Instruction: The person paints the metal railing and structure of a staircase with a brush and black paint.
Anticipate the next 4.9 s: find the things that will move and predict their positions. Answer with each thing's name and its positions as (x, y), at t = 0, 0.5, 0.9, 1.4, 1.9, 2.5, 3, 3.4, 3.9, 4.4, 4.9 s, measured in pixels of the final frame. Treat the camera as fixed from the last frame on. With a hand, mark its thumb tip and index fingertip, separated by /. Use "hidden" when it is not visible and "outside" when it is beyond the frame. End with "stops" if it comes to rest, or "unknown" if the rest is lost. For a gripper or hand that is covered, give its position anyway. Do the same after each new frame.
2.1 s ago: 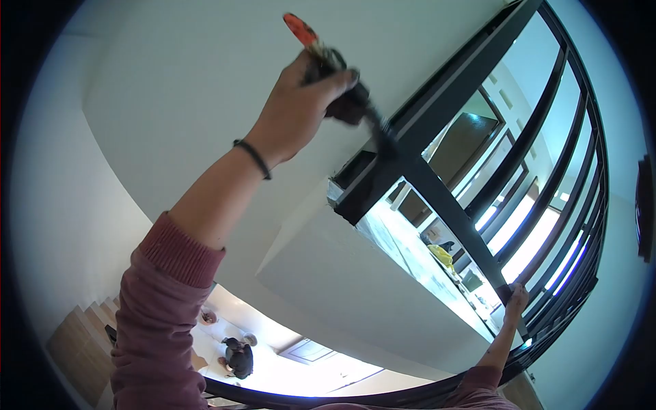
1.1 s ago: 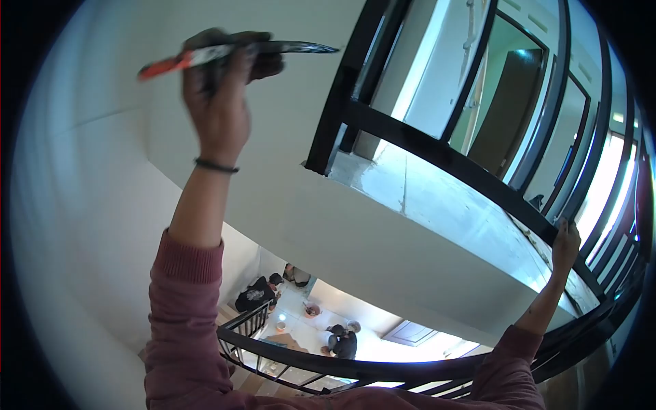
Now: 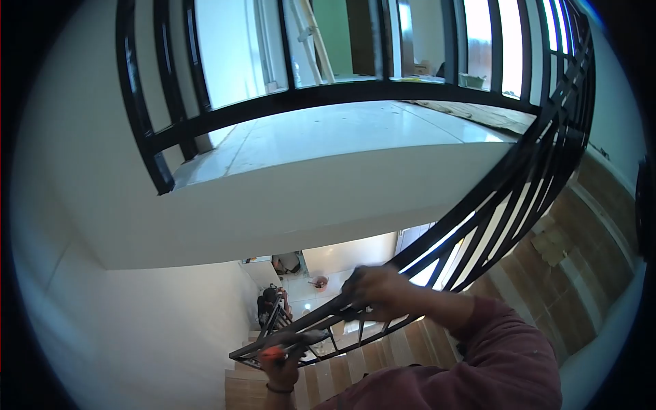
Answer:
paintbrush with orange-red handle: (295, 342) (471, 293) (507, 330) (486, 341) (494, 337) (507, 331) (502, 172) (459, 56) (439, 36) (428, 23) (434, 18)
left hand: (302, 348)/(292, 338) (411, 307)/(412, 277) (375, 329)/(373, 307) (375, 348)/(372, 328) (370, 346)/(368, 326) (346, 358)/(344, 338) (316, 361)/(307, 339) (308, 354)/(294, 333) (319, 349)/(303, 331) (308, 354)/(292, 336) (312, 358)/(296, 340)
right hand: (356, 314)/(344, 299) (461, 303)/(466, 293) (504, 330)/(506, 329) (483, 340)/(486, 343) (492, 336)/(494, 339) (512, 330)/(508, 326) (519, 190)/(517, 175) (463, 54)/(462, 55) (446, 32)/(444, 30) (438, 17)/(436, 17) (441, 19)/(443, 12)

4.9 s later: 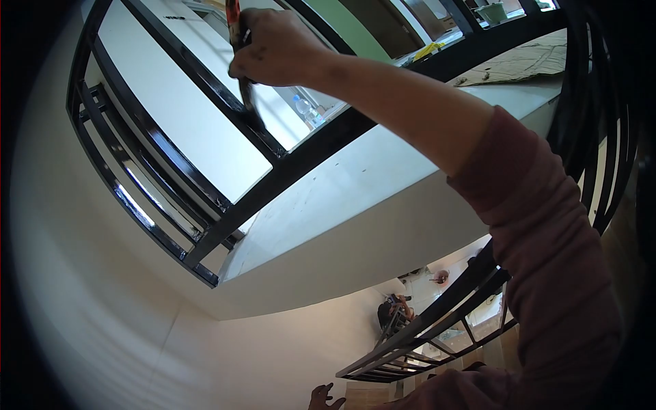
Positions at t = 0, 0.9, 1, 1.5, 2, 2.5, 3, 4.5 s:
paintbrush with orange-red handle: (240, 51) outside outside (269, 75) (273, 72) (273, 65) (202, 76) (169, 157)
left hand: (344, 399)/(330, 384) (350, 402)/(335, 388) (355, 402)/(340, 388) (347, 389)/(337, 375) (347, 388)/(337, 373) (350, 389)/(342, 375) (358, 391)/(351, 376) (365, 388)/(357, 374)
right hand: (241, 46)/(250, 23) outside (198, 3)/outside (260, 85)/(275, 64) (258, 80)/(273, 59) (266, 63)/(269, 52) (206, 79)/(197, 64) (177, 158)/(150, 153)

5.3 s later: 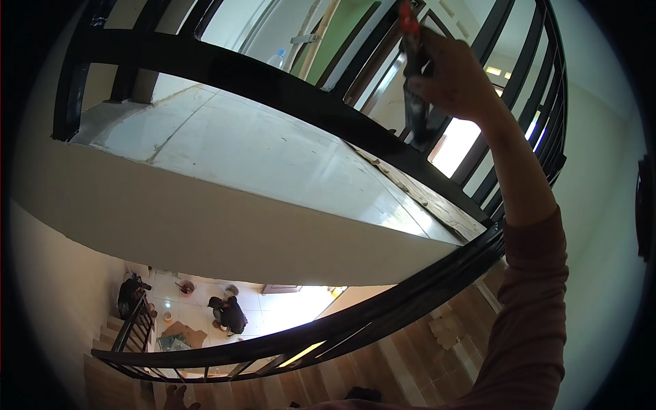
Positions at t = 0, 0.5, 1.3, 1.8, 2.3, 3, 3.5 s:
paintbrush with orange-red handle: (414, 70) (451, 58) (416, 51) (433, 53) (428, 63) (459, 91) outside
right hand: (415, 72)/(412, 40) (450, 57)/(453, 28) (419, 57)/(410, 27) (435, 54)/(434, 26) (427, 69)/(422, 32) (457, 103)/(460, 66) (496, 4)/outside

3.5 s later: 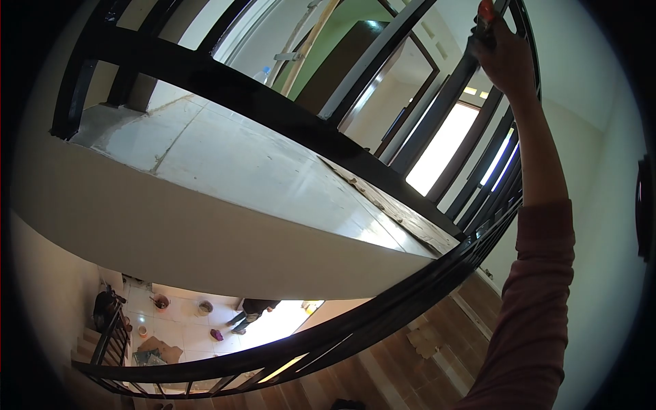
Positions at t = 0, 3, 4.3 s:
paintbrush with orange-red handle: (482, 33) (423, 215) (476, 174)
left hand: outside/(167, 404) outside outside
right hand: (478, 40)/(482, 23) (414, 222)/(449, 213) (468, 179)/(481, 172)

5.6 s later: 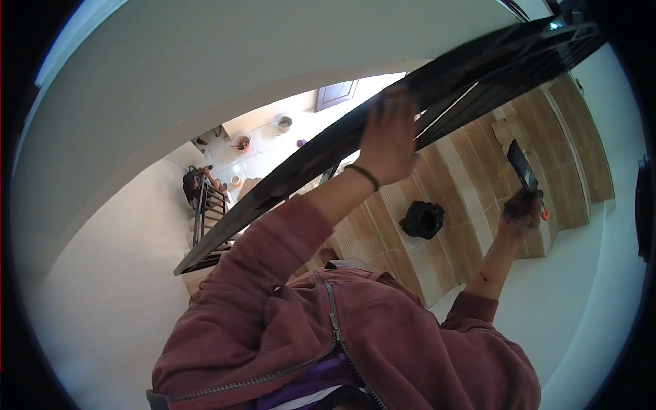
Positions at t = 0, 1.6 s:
paintbrush with orange-red handle: (530, 184) (538, 128)
left hand: (412, 151)/(402, 101) (278, 216)/(263, 187)
right hand: (537, 203)/(535, 191) (536, 140)/(539, 136)

